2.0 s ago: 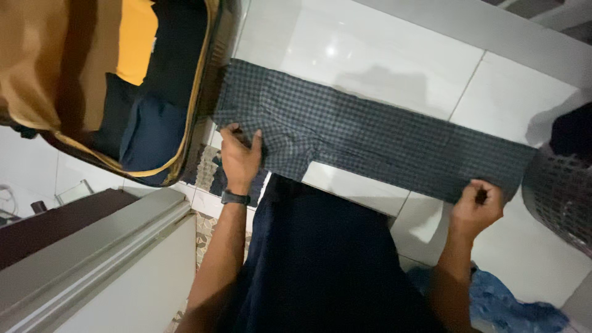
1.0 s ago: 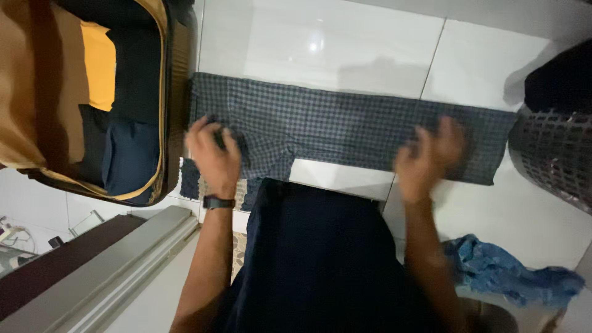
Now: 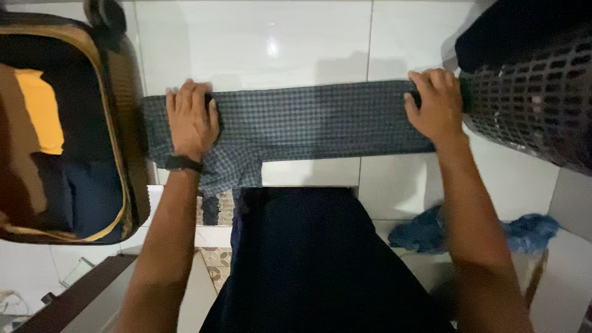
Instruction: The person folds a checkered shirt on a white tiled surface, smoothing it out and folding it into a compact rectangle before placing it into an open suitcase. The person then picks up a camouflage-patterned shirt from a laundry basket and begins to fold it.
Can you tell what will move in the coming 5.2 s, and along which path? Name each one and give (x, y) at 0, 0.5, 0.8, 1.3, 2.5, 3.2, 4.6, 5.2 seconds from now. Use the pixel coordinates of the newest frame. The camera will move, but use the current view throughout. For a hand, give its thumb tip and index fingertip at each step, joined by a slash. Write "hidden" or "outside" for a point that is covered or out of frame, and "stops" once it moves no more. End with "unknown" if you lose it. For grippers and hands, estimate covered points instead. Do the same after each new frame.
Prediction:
gray checkered shirt: (303, 123) (314, 117) (311, 107) (272, 120) (303, 122) (309, 119) (290, 109) (281, 108)
left hand: (212, 103)/(204, 88) (207, 97)/(210, 91) (260, 95)/(249, 68) (180, 128)/(135, 121) (273, 122)/(260, 90) (279, 120)/(266, 90) (181, 172)/(165, 161) (231, 196)/(227, 198)
right hand: (407, 97)/(412, 76) (416, 81)/(419, 71) (356, 68)/(363, 47) (327, 99)/(337, 65) (401, 93)/(428, 62) (423, 85)/(439, 58) (296, 108)/(292, 81) (297, 104)/(295, 81)

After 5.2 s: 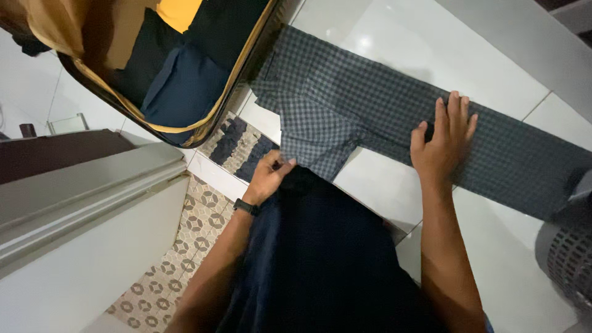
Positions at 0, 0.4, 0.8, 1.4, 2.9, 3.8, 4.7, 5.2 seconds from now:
gray checkered shirt: (393, 116) (409, 117) (417, 118) (422, 121) (423, 129) stops
left hand: (294, 162)/(289, 162) (302, 142)/(312, 136) (314, 128)/(325, 118) (333, 152)/(346, 143) (331, 70)/(318, 70) (320, 102)/(316, 66) (329, 54)/(318, 45) (340, 58)/(335, 35)
right hand: (424, 124)/(439, 104) (344, 182)/(352, 183) (336, 169)/(335, 177) (359, 180)/(385, 128) (527, 189)/(537, 158) (533, 174)/(558, 174) (558, 191)/(575, 187) (549, 181)/(589, 185)

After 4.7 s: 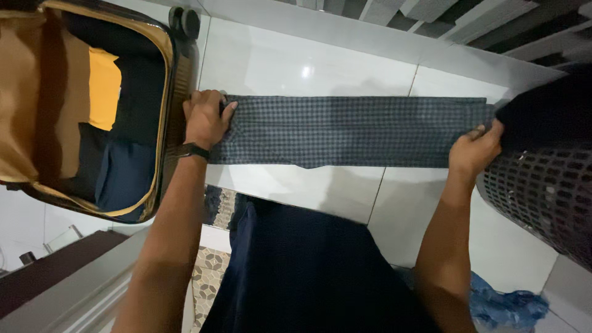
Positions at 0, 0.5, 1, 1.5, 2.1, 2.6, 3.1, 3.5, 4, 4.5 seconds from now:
gray checkered shirt: (338, 131) (337, 130) (334, 130) (341, 128) (349, 128) (347, 128) stops
left hand: (234, 105)/(223, 103) (241, 105)/(228, 91) (301, 132)/(286, 102) (283, 123)/(262, 98) (332, 122)/(323, 89) (339, 132)/(334, 99) (312, 168)/(311, 147) (311, 161)/(309, 155) (313, 153)/(307, 149) (312, 160)/(310, 146)
right hand: (482, 130)/(494, 120) (468, 125)/(499, 114) (304, 129)/(316, 103) (394, 118)/(423, 97) (395, 120)/(415, 97) (371, 120)/(392, 94) (405, 119)/(427, 98) (407, 118)/(428, 98) (344, 152)/(346, 133) (325, 154)/(327, 154)

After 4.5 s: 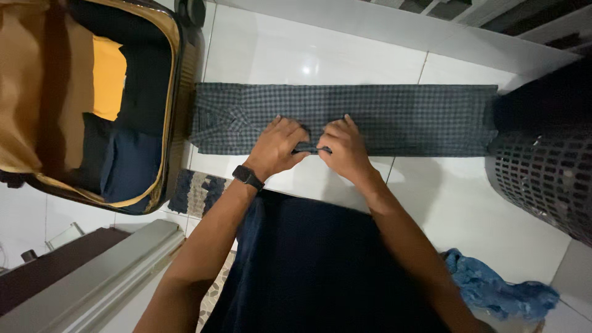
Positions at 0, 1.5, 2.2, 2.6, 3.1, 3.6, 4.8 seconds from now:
gray checkered shirt: (340, 118) (346, 114) (357, 110) (365, 113) (352, 121) (342, 122) (303, 113)
left hand: (306, 155)/(304, 140) (315, 141)/(304, 104) (357, 125)/(349, 89) (359, 132)/(351, 95) (409, 165)/(417, 136) (388, 99)/(405, 103) (324, 102)/(317, 120)
right hand: (320, 149)/(323, 148) (362, 127)/(389, 105) (406, 98)/(440, 82) (444, 150)/(486, 146) (478, 117)/(490, 117) (402, 136)/(415, 130) (321, 124)/(328, 99)

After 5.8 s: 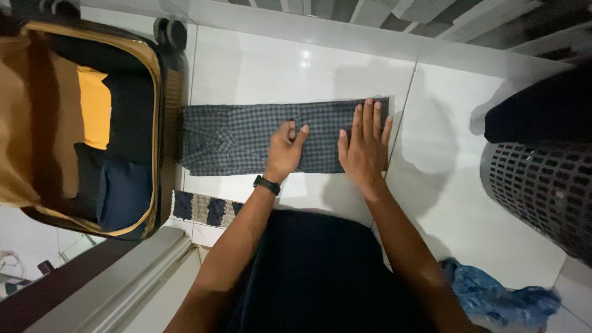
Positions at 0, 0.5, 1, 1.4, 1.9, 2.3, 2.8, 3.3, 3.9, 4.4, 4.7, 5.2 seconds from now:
gray checkered shirt: (285, 138) (291, 140) (296, 135) (293, 135) (294, 133) (290, 136) (302, 137) (306, 137) (314, 136) (309, 134) (309, 134) (303, 140)
left hand: (306, 127)/(299, 134) (328, 145)/(324, 113) (328, 142)/(319, 108) (324, 139)/(313, 105) (323, 135)/(312, 103) (320, 136)/(310, 105) (328, 141)/(320, 108) (336, 149)/(329, 112) (335, 138)/(329, 107) (339, 146)/(328, 106) (337, 145)/(327, 106) (333, 137)/(324, 113)
right hand: (343, 132)/(362, 106) (371, 131)/(379, 107) (330, 145)/(328, 123) (394, 126)/(406, 107) (393, 111)/(391, 134) (387, 111)/(397, 123) (346, 119)/(369, 93) (351, 120)/(353, 94) (334, 127)/(348, 99) (415, 108)/(430, 96) (411, 99)/(413, 109) (376, 111)/(382, 116)

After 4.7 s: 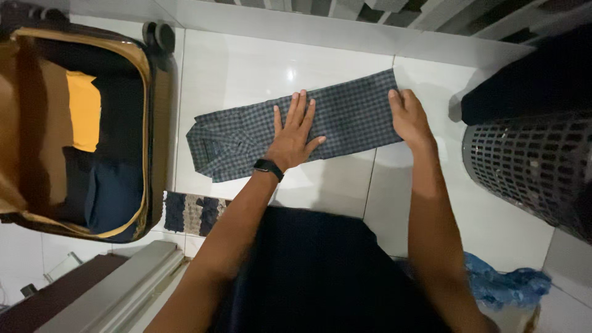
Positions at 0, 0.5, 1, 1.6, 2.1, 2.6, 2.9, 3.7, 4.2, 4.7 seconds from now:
gray checkered shirt: (296, 129) (290, 132) (249, 142) (248, 142) (246, 134) (245, 131) (244, 130) (244, 130) (257, 128) (255, 129)
left hand: (323, 138)/(312, 100) (319, 129)/(310, 107) (230, 139)/(255, 124) (195, 171)/(236, 153) (218, 128)/(219, 125) (239, 167)/(236, 171) (241, 168)/(240, 174) (232, 161)/(216, 158) (271, 122)/(267, 99) (244, 170)/(235, 164)
right hand: (391, 91)/(394, 102) (359, 99)/(365, 104) (266, 141)/(267, 116) (276, 138)/(278, 110) (291, 155)/(298, 147) (276, 132)/(282, 126) (278, 137)/(290, 142) (292, 153)/(292, 122) (299, 151)/(309, 133) (291, 135)/(299, 123)

